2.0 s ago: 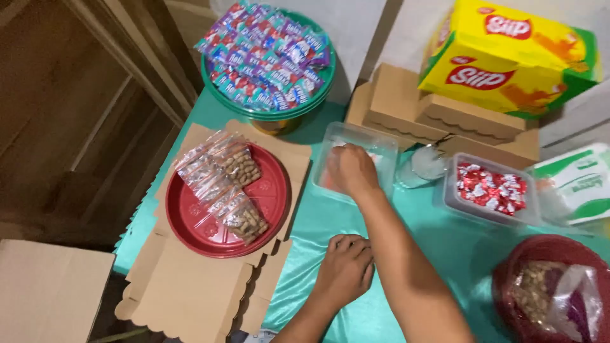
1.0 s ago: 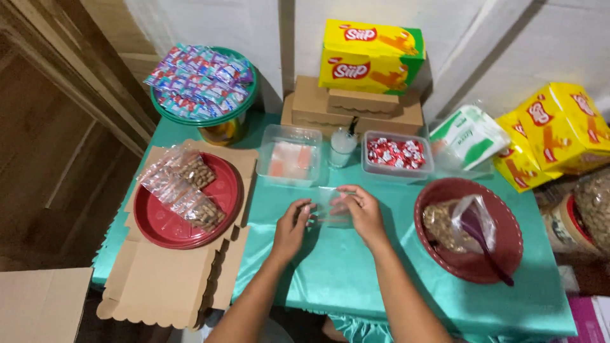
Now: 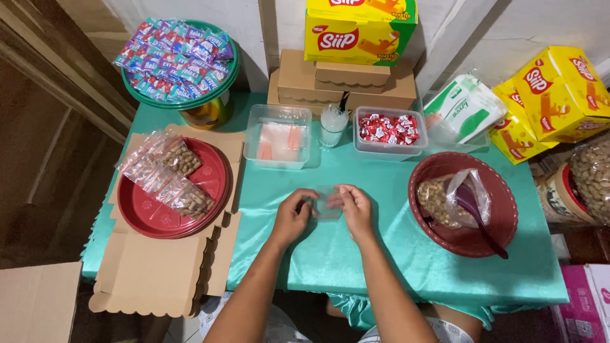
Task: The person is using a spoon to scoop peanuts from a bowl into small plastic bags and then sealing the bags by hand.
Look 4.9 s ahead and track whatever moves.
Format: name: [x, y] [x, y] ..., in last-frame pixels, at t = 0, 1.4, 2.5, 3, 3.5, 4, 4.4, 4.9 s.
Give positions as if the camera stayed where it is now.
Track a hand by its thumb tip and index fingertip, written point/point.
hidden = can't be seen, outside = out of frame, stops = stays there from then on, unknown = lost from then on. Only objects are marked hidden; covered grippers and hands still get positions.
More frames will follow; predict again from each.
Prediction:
small clear plastic bag: [326, 203] [320, 206] [322, 203] [323, 208] [325, 216] [321, 214] [324, 206] [323, 206]
left hand: [305, 201]/[316, 196] [307, 195]/[315, 199] [324, 204]/[326, 196] [314, 203]/[315, 190] [318, 202]/[322, 198] [318, 203]/[320, 201] [323, 210]/[326, 208] [322, 208]/[321, 207]
right hand: [342, 189]/[334, 187] [329, 200]/[325, 203] [331, 198]/[325, 195] [327, 201]/[327, 194] [331, 197]/[326, 199] [327, 199]/[327, 196] [328, 202]/[328, 208] [330, 201]/[329, 202]

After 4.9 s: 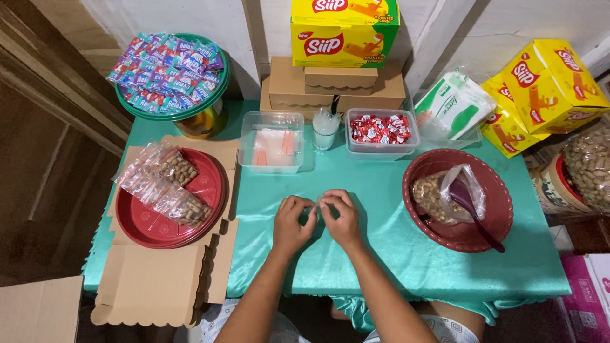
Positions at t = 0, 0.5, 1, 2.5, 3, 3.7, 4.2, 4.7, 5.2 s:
small clear plastic bag: [316, 207] [316, 208] [313, 204] [311, 195] [310, 200] [310, 200] [322, 209] [317, 209] [316, 209]
left hand: [315, 209]/[314, 208] [313, 207]/[316, 206] [311, 208]/[310, 204] [298, 200]/[295, 185] [296, 199]/[291, 189] [294, 197]/[294, 193] [324, 219]/[326, 201] [320, 215]/[321, 198] [321, 215]/[316, 194]
right hand: [323, 202]/[322, 203] [321, 204]/[321, 204] [314, 212]/[315, 203] [332, 203]/[322, 201] [326, 207]/[321, 204] [317, 210]/[321, 198] [316, 212]/[323, 218] [320, 207]/[322, 206] [325, 206]/[320, 203]

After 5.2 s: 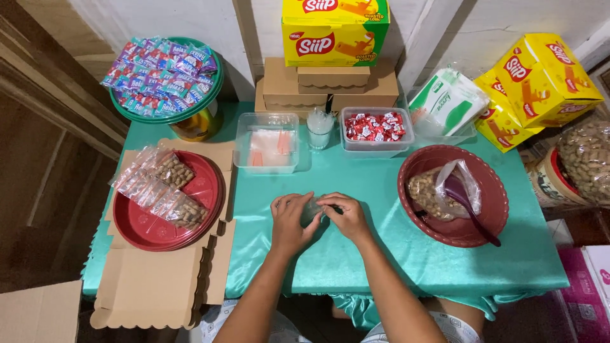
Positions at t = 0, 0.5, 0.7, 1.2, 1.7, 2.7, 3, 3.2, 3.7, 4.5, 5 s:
purple plastic spoon: [465, 203] [465, 203] [465, 203] [470, 189] [461, 188] [469, 194] [472, 197] [472, 197] [478, 192] [329, 192] [327, 196]
left hand: [319, 215]/[313, 194] [315, 212]/[311, 194] [316, 212]/[310, 194] [311, 208]/[304, 190] [314, 208]/[307, 189] [315, 208]/[309, 189] [315, 208]/[309, 189] [314, 208]/[309, 190] [313, 209]/[304, 192] stops
right hand: [323, 206]/[317, 203] [323, 205]/[318, 200] [331, 196]/[328, 185] [463, 184]/[466, 175] [473, 209]/[475, 193] [480, 208]/[477, 196] [489, 212]/[482, 204] [490, 212]/[484, 206] [500, 213]/[496, 206] [345, 209]/[341, 196] [344, 211]/[340, 199]

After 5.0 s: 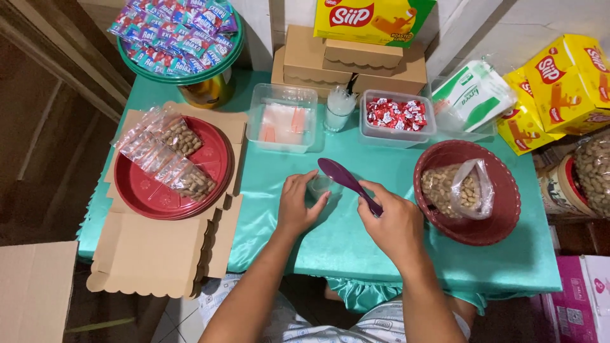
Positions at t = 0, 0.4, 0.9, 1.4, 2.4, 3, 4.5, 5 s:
purple plastic spoon: [347, 182] [413, 168] [500, 193] [491, 190] [487, 197] [506, 191] [362, 186] [476, 172]
right hand: [366, 199]/[362, 186] [431, 187]/[433, 181] [506, 215]/[510, 204] [490, 209]/[496, 198] [499, 212]/[484, 211] [519, 217]/[510, 208] [377, 207]/[377, 195] [487, 198]/[491, 190]

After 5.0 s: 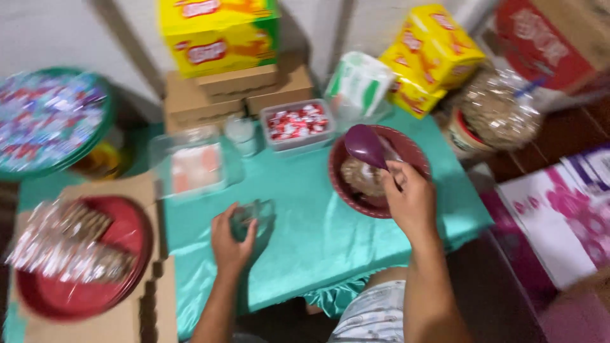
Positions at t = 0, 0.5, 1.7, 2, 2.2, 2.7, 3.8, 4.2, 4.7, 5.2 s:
small clear plastic bag: [250, 214] [251, 213] [249, 213] [249, 213] [248, 213] [248, 215] [239, 217] [243, 215] [234, 210] [242, 208]
purple plastic spoon: [371, 152] [402, 168] [390, 168] [393, 167] [399, 165] [358, 167] [252, 213] [306, 177] [393, 163] [388, 167]
left hand: [257, 222]/[237, 204] [253, 220]/[236, 202] [253, 220]/[236, 202] [254, 220]/[237, 203] [253, 220]/[236, 202] [254, 222]/[237, 205] [252, 223]/[231, 205] [251, 222]/[229, 205] [240, 215]/[223, 200] [247, 211]/[229, 198]
right hand: [387, 172]/[389, 163] [408, 190]/[411, 174] [403, 182]/[394, 185] [405, 180]/[395, 184] [416, 181]/[409, 178] [378, 183]/[373, 177] [271, 224]/[268, 212] [325, 198]/[325, 186] [406, 187]/[410, 175] [399, 183]/[396, 176]

